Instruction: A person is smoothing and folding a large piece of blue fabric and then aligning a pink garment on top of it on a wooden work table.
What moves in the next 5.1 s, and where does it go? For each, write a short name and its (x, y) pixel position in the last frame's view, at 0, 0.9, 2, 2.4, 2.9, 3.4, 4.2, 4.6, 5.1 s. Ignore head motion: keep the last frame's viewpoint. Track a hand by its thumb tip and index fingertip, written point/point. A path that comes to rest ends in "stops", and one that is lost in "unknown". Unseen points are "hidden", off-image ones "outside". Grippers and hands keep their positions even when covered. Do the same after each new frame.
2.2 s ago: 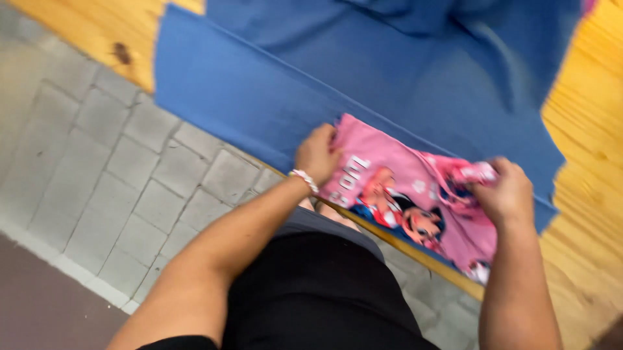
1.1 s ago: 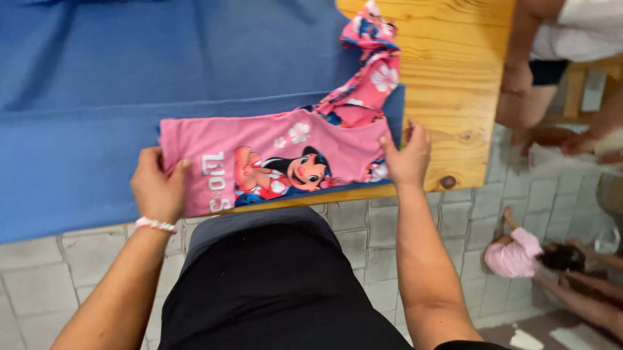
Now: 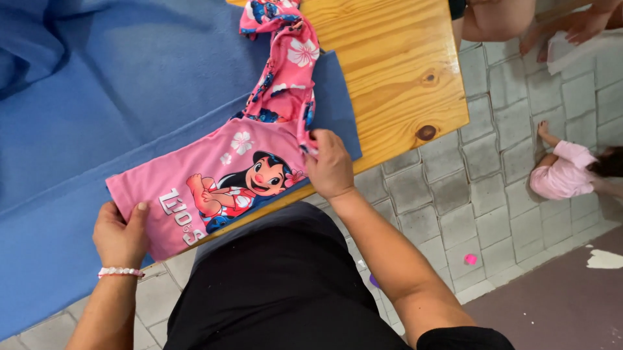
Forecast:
pink cartoon-print shirt: (243, 156) (259, 158) (252, 153) (253, 152) (255, 140) (270, 137) (256, 151) (259, 149) (284, 135)
left hand: (142, 207)/(132, 209) (145, 205)/(144, 213) (148, 197)/(139, 203) (143, 195)/(137, 197) (155, 205)/(141, 209) (173, 214)/(164, 225) (151, 189)/(139, 191) (166, 153)/(130, 135) (296, 42)/(295, 48)
right hand: (312, 151)/(308, 141) (337, 137)/(347, 129) (340, 108)/(347, 107) (327, 103)/(327, 88) (330, 105)/(345, 82) (345, 116)/(352, 103) (327, 94)/(329, 81) (320, 104)/(326, 84) (291, 133)/(296, 113)

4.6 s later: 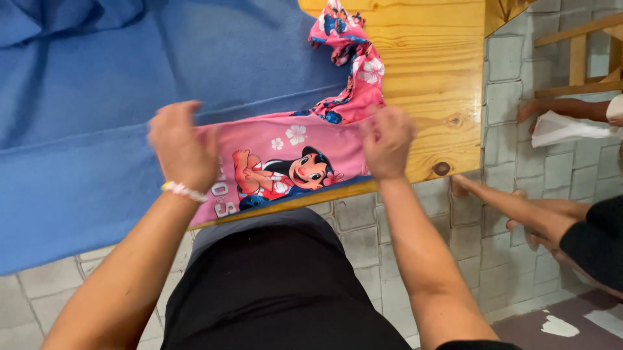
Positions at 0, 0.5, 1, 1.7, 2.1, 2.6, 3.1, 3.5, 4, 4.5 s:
pink cartoon-print shirt: (297, 146) (322, 139) (309, 118) (293, 145) (287, 148) (281, 139) (339, 148) (342, 134) (344, 135) (335, 98)
left hand: (213, 127)/(190, 101) (353, 59)/(349, 65) outside (167, 169)/(148, 153) (188, 178)/(171, 177) (168, 171)/(154, 172) (376, 96)/(388, 89) (385, 106)/(377, 106) (380, 105)/(371, 109) (391, 136)/(384, 139)
right hand: (364, 119)/(376, 102) (333, 138)/(342, 121) (332, 132)/(342, 106) (371, 134)/(375, 112) (366, 139)/(382, 131) (355, 154)/(349, 138) (363, 153)/(366, 136) (372, 155)/(368, 151) (374, 158)/(373, 147) (380, 168)/(373, 161)

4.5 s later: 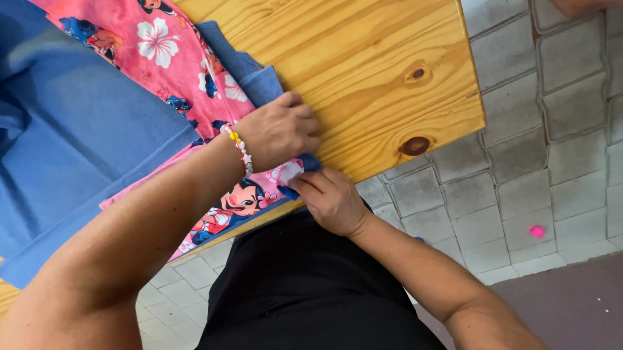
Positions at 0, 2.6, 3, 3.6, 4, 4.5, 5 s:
pink cartoon-print shirt: (209, 131) hidden (247, 136) (239, 144) (216, 174) (222, 168) (222, 172)
large blue fabric: (83, 136) (122, 71) (132, 82) (125, 131) stops
left hand: (313, 138)/(306, 144) (89, 268)/(92, 273) (88, 273)/(92, 275) (144, 220)/(136, 220) (176, 212)/(162, 215) (171, 208)/(169, 210) (166, 208)/(165, 213)

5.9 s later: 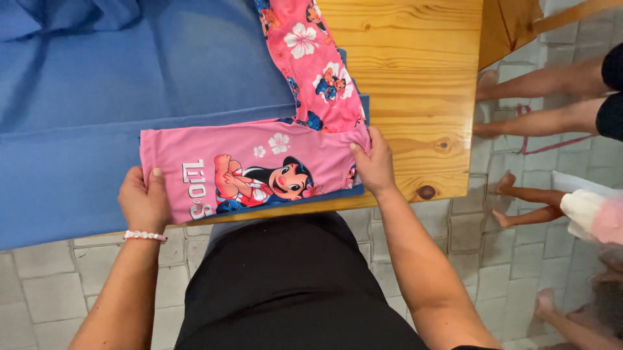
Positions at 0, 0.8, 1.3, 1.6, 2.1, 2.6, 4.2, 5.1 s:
pink cartoon-print shirt: (274, 154) (395, 1) (403, 19) stops
large blue fabric: (141, 83) (141, 83) (179, 108) (196, 127) (202, 138) (210, 130) (183, 117) (180, 116)
left hand: (157, 170)/(156, 176) (196, 133)/(189, 101) (193, 161)/(192, 155) (194, 214)/(197, 214) (180, 220)/(183, 216) (184, 170)/(182, 167) (156, 147)/(148, 125) (148, 187)/(147, 153)
right hand: (349, 146)/(356, 137) (370, 53)/(386, 5) (350, 137)/(350, 134) (352, 210)/(346, 217) (361, 230)/(362, 225) (358, 157)/(358, 147) (357, 120)/(374, 101) (270, 155)/(286, 120)

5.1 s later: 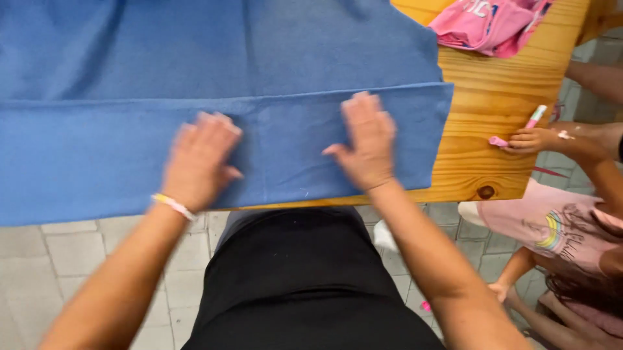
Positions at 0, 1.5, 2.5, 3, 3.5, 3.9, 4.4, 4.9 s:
large blue fabric: (224, 83) (213, 70) (253, 21) (254, 22) (253, 24) (247, 31) (242, 31) (232, 46)
left hand: (206, 162)/(209, 127) outside (45, 191)/(52, 197) (40, 180)/(35, 183) (107, 178)/(116, 175) (38, 196)/(29, 187) (91, 177)/(77, 171) (85, 133)/(48, 105)
right hand: (341, 140)/(362, 104) (379, 140)/(412, 104) (385, 133)/(420, 100) (387, 132)/(423, 99) stops

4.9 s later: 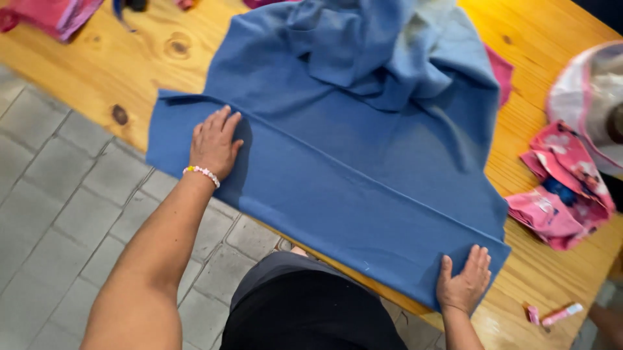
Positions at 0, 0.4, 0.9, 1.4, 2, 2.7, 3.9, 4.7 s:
large blue fabric: (350, 141) (338, 134) (329, 133) (334, 142) (334, 131) (347, 155) (358, 156) (346, 135)
left hand: (237, 139)/(236, 113) (287, 155)/(295, 131) (312, 133)/(313, 113) (236, 61)/(223, 37) (224, 25)/(228, 26) (198, 92)/(195, 85) (301, 116)/(292, 111) (218, 62)/(205, 76)
right hand: (447, 256)/(479, 247) (457, 246)/(484, 227) (455, 226)/(457, 213) (467, 170)/(493, 164) (498, 147)/(495, 147) (459, 223)/(471, 217) (470, 175)/(479, 171) (508, 212)/(504, 186)

